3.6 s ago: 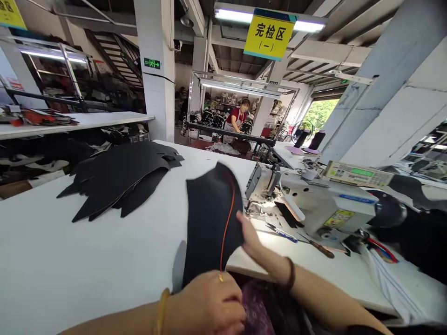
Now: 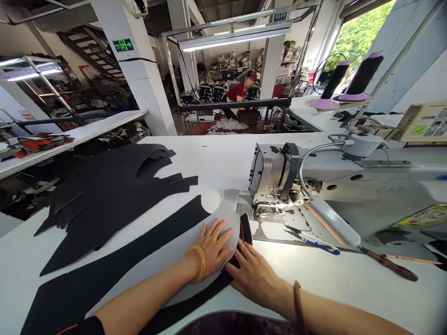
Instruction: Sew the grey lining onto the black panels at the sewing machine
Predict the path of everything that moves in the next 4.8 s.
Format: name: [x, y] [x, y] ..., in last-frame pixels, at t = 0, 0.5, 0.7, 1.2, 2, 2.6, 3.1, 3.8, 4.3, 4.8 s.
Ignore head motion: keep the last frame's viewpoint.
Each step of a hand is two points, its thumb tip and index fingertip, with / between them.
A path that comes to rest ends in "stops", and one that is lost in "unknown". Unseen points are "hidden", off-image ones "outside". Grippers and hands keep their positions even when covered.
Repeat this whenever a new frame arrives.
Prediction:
black panel with orange piping: [140, 251] [148, 252] [161, 242] [169, 237] [154, 251] [165, 243] [171, 237] [181, 229] [187, 227] [179, 227]
curved grey lining with black back: [178, 253] [190, 250] [202, 244] [208, 274] [213, 291] [220, 293] [217, 280] [226, 269] [230, 264] [226, 259]
left hand: [230, 249]/[232, 230] [222, 269]/[229, 246] [224, 255]/[223, 258] [238, 246]/[241, 241] [239, 242]/[243, 231] [245, 246]/[246, 238] [244, 246]/[247, 240] [254, 234]/[255, 230] [255, 229]/[256, 227] [256, 231]/[256, 227]
right hand: [228, 280]/[229, 266] [241, 269]/[232, 251] [245, 260]/[233, 248] [234, 281]/[232, 261] [239, 268]/[234, 263] [244, 272]/[238, 269] [244, 273]/[241, 275] [257, 256]/[252, 255] [258, 254]/[252, 247] [256, 254]/[252, 251]

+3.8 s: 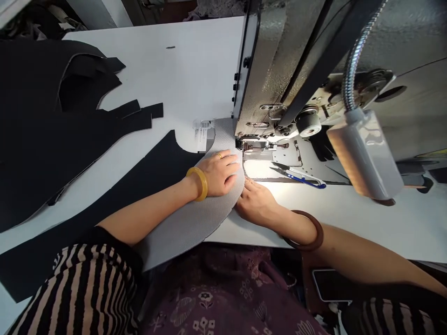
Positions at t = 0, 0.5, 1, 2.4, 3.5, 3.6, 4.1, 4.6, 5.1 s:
black panel with orange piping: [133, 181] [142, 177] [132, 178] [154, 167] [149, 172] [148, 169] [147, 228] [158, 236] [170, 223]
curved grey lining with black back: [192, 219] [194, 214] [193, 208] [185, 171] [188, 200] [187, 200] [193, 200] [203, 157] [209, 151]
left hand: [234, 175]/[236, 170] [236, 169]/[238, 166] [237, 171]/[237, 166] [225, 185]/[234, 180] [225, 190]/[237, 168] [226, 190]/[235, 170] [233, 182]/[236, 173] [233, 186]/[235, 176] [229, 184]/[236, 172]
right hand: [234, 196]/[230, 194] [235, 193]/[231, 187] [233, 194]/[230, 191] [231, 200]/[218, 194] [226, 205]/[220, 196] [225, 205]/[219, 195] [225, 210]/[221, 194] [226, 213]/[221, 195] [232, 211]/[223, 191]

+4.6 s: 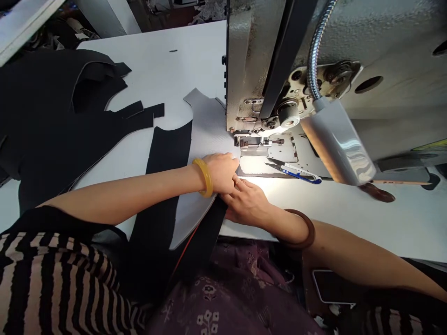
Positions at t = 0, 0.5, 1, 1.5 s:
black panel with orange piping: [155, 225] [166, 214] [180, 210] [187, 210]
curved grey lining with black back: [199, 154] [205, 147] [210, 139] [210, 135]
right hand: [221, 207]/[217, 190] [227, 205]/[218, 187] [226, 209]/[215, 191] [218, 222]/[219, 194]

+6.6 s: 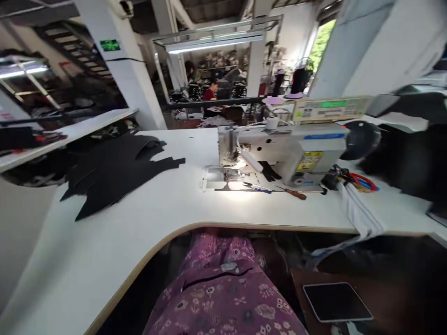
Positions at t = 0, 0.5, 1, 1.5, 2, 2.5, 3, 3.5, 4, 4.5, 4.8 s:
black panel with orange piping: hidden hidden hidden [171, 212] [161, 212] [159, 198] [163, 195] [169, 189] stops
curved grey lining with black back: [119, 181] [119, 181] [119, 181] [131, 178] [156, 165] [193, 214] [194, 213] [197, 211] stops

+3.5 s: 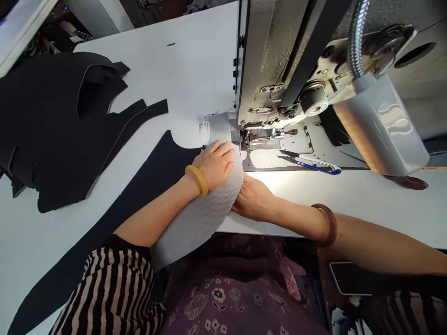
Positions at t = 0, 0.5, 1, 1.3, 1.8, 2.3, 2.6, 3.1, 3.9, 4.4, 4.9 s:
black panel with orange piping: [140, 186] [142, 187] [142, 188] [142, 186] [143, 183] [151, 175] [151, 173] [149, 171] [159, 166] [161, 164] [160, 159]
curved grey lining with black back: [199, 212] [199, 212] [199, 212] [199, 209] [198, 210] [205, 203] [204, 203] [203, 202] [191, 171] [189, 165] [191, 191]
left hand: [230, 162]/[234, 151] [230, 158]/[233, 148] [229, 157]/[232, 147] [229, 156]/[232, 146] [232, 156]/[236, 149] [241, 154]/[244, 148] [242, 154]/[244, 149] [242, 153]/[241, 154] [229, 186]/[240, 172] [231, 172]/[240, 164] [233, 165]/[240, 156]
right hand: [221, 200]/[215, 186] [224, 196]/[220, 188] [225, 194]/[219, 188] [226, 193]/[223, 190] [237, 186]/[233, 188] [244, 184]/[236, 182] [242, 184]/[237, 183] [241, 186]/[236, 186] [235, 194]/[227, 193] [234, 193]/[222, 187] [234, 189]/[224, 178]

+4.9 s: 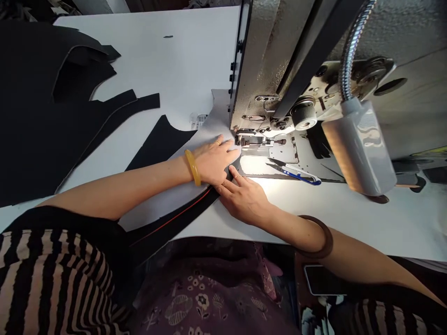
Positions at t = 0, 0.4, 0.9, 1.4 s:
black panel with orange piping: [147, 156] [148, 160] [147, 217] [153, 222]
curved grey lining with black back: [178, 193] [184, 193] [191, 193] [202, 147]
left hand: [223, 169]/[230, 160] [222, 177]/[231, 162] [225, 175]/[229, 168] [225, 179]/[229, 170]

